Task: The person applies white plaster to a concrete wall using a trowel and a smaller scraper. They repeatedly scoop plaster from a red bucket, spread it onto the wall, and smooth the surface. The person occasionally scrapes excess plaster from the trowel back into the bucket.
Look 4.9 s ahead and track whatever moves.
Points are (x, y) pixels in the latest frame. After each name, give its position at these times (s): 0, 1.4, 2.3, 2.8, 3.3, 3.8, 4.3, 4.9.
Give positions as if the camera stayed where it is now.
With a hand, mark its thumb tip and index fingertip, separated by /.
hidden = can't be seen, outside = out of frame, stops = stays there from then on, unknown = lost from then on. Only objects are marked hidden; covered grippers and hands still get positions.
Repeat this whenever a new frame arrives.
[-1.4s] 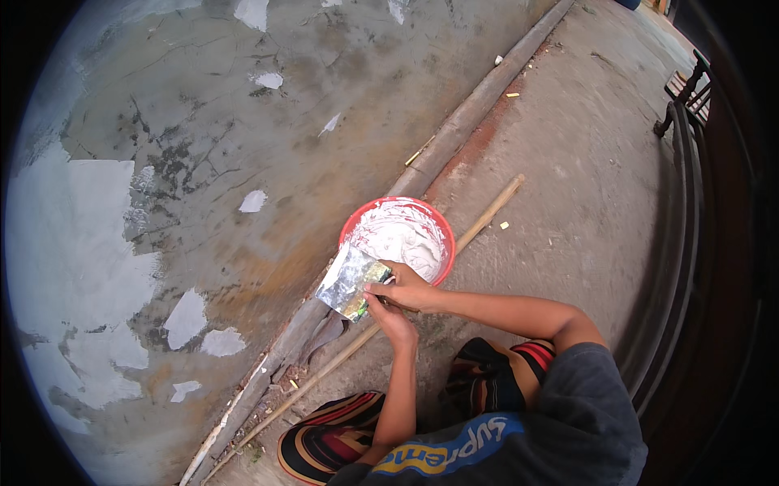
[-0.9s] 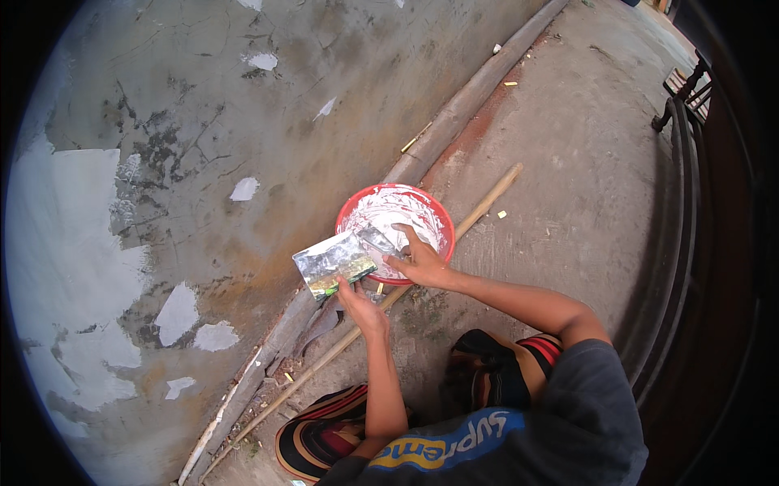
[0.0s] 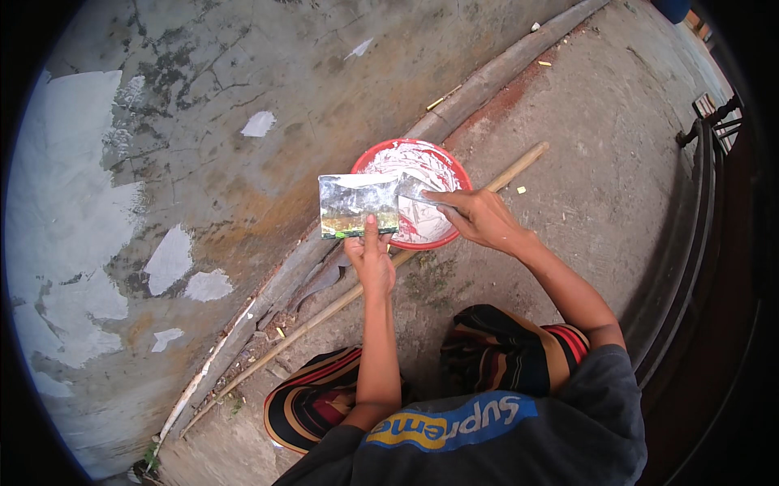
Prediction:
wide rectangular metal trowel blade: (359, 205) (388, 230) (345, 228) (385, 195) (379, 200) (383, 211) (382, 199) (385, 194)
wooden-handled putty knife: (431, 197) (452, 147) (445, 198) (416, 208) (414, 211) (360, 225) (367, 225) (375, 234)
left hand: (369, 215)/(363, 207) (381, 241)/(388, 215) (343, 232)/(291, 242) (409, 224)/(423, 215) (408, 227)/(415, 220) (357, 230)/(362, 214) (359, 231)/(374, 224) (361, 234)/(374, 248)
right hand: (445, 210)/(428, 192) (458, 159)/(442, 145) (448, 210)/(452, 190) (413, 234)/(398, 190) (414, 242)/(404, 184) (422, 195)/(428, 153) (405, 245)/(396, 230) (423, 199)/(411, 198)

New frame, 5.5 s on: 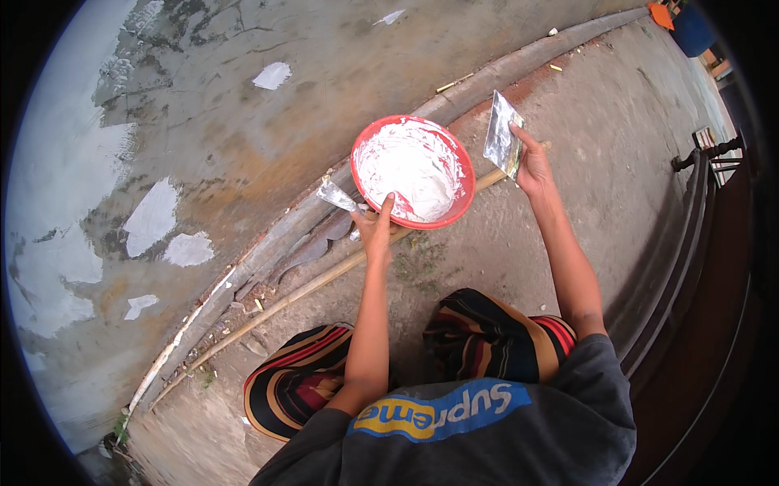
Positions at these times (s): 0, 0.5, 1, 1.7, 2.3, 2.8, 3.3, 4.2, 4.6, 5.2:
red plaster bucket: (413, 173) (410, 170) (418, 169) (422, 170) (418, 169) (419, 169) (419, 170) (420, 170) (486, 173) (548, 226)
wide rectangular metal trowel blade: (504, 135) (470, 180) (438, 193) (442, 196) (434, 166) (435, 176) (424, 173) (445, 199) (516, 140) (480, 104)
wooden-handled putty knife: (354, 208) (359, 193) (364, 187) (363, 190) (360, 190) (360, 191) (358, 192) (352, 197) (425, 197) (474, 231)
left hand: (392, 193)/(358, 202) (396, 201)/(359, 179) (406, 202)/(370, 171) (409, 201)/(366, 172) (400, 204)/(364, 174) (400, 204)/(364, 176) (398, 206)/(362, 177) (387, 203)/(353, 186) (455, 202)/(433, 190) (498, 239)/(481, 234)
right hand: (511, 126)/(501, 120) (484, 183)/(471, 175) (459, 192)/(448, 189) (448, 195)/(441, 182) (455, 166)/(445, 159) (444, 184)/(443, 167) (436, 179)/(432, 165) (445, 188)/(437, 184) (519, 126)/(504, 123) (499, 96)/(476, 80)

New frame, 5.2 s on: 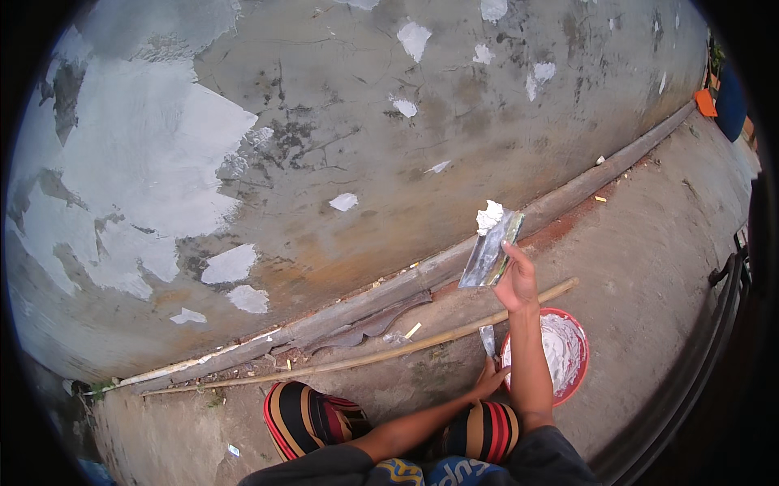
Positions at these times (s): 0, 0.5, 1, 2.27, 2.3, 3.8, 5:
wide rectangular metal trowel blade: (491, 249) (393, 157) (412, 79) (343, 68) (330, 78) (265, 98) (204, 66)
wooden-handled putty knife: (492, 355) (413, 319) (356, 332) (334, 333) (335, 333) (352, 328) (346, 331)
left hand: (511, 365)/(498, 359) (424, 342)/(415, 331) (369, 344)/(368, 338) (339, 342)/(339, 340) (341, 341)/(341, 339) (357, 333)/(360, 332) (352, 336)/(357, 335)
right hand: (505, 243)/(492, 228) (399, 149)/(395, 142) (415, 69)/(416, 65) (353, 90)/(340, 69) (345, 102)/(329, 82) (302, 109)/(256, 95) (243, 82)/(190, 66)

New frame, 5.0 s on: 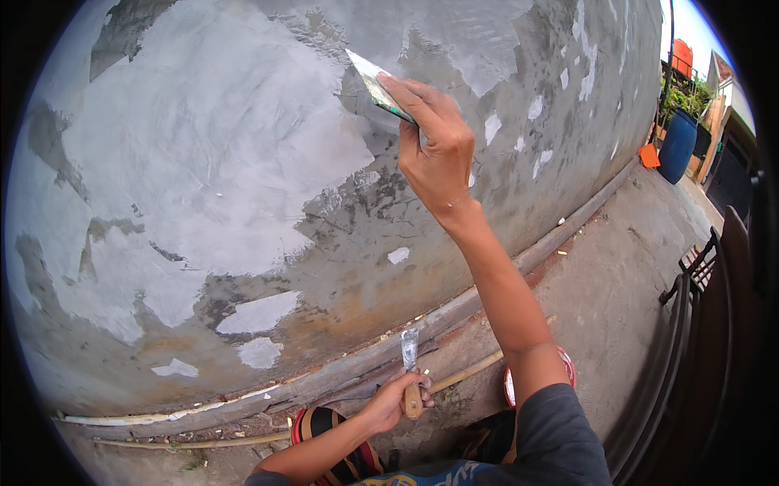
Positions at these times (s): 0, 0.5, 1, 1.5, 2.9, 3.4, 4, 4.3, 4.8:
wide rectangular metal trowel blade: (381, 87) (353, 135) (374, 180) (347, 126) (367, 192) (427, 136) (465, 104) (390, 227) (423, 187)
right hand: (409, 123)/(378, 80) (403, 151)/(356, 122) (401, 193)/(363, 177) (379, 139)/(329, 120) (397, 211)/(354, 185) (440, 170)/(425, 128) (482, 123)/(465, 98) (414, 244)/(386, 220) (424, 215)/(423, 179)

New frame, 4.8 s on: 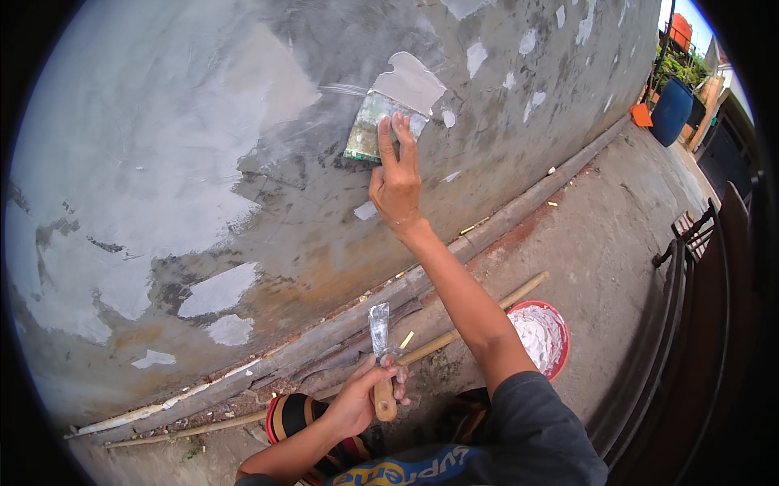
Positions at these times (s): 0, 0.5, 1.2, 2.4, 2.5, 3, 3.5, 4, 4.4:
wide rectangular metal trowel blade: (383, 128) (448, 62) (433, 60) (324, 206) (327, 217) (372, 103) (370, 163) (441, 32) (348, 112)
wooden-handled putty knife: (381, 362) (395, 362) (398, 364) (377, 365) (377, 367) (379, 367) (364, 366) stops
left hand: (393, 370)/(390, 366) (406, 371)/(405, 366) (408, 374)/(405, 370) (393, 378)/(388, 371) (395, 378)/(389, 371) (393, 379)/(388, 372) (380, 377)/(373, 370) stops
right hand: (388, 161)/(381, 118) (470, 102)/(454, 61) (459, 96)/(444, 53) (349, 209)/(321, 173) (352, 220)/(320, 188) (385, 139)/(371, 98) (395, 169)/(386, 154) (453, 42)/(458, 28) (374, 114)/(377, 96)

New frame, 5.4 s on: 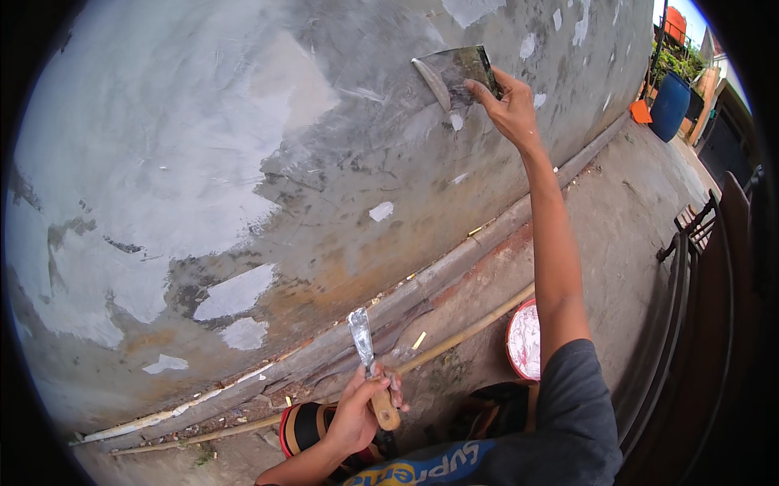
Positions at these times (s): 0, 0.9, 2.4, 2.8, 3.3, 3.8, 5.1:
wide rectangular metal trowel blade: (456, 77) (499, 101) (398, 165) (454, 153) (367, 201) (362, 202) (398, 194)
wooden-handled putty knife: (371, 368) (395, 371) (397, 364) (384, 368) (399, 364) (395, 367) (360, 363)
left hand: (385, 380)/(377, 375) (407, 383)/(401, 376) (406, 377)/(399, 369) (396, 384)/(389, 376) (410, 379)/(403, 372) (407, 381)/(399, 374) (365, 378)/(359, 371)
right hand: (470, 84)/(474, 74) (498, 128)/(491, 98) (387, 201)/(400, 160) (445, 188)/(447, 150) (396, 222)/(382, 188) (390, 227)/(379, 193) (408, 210)/(417, 180)

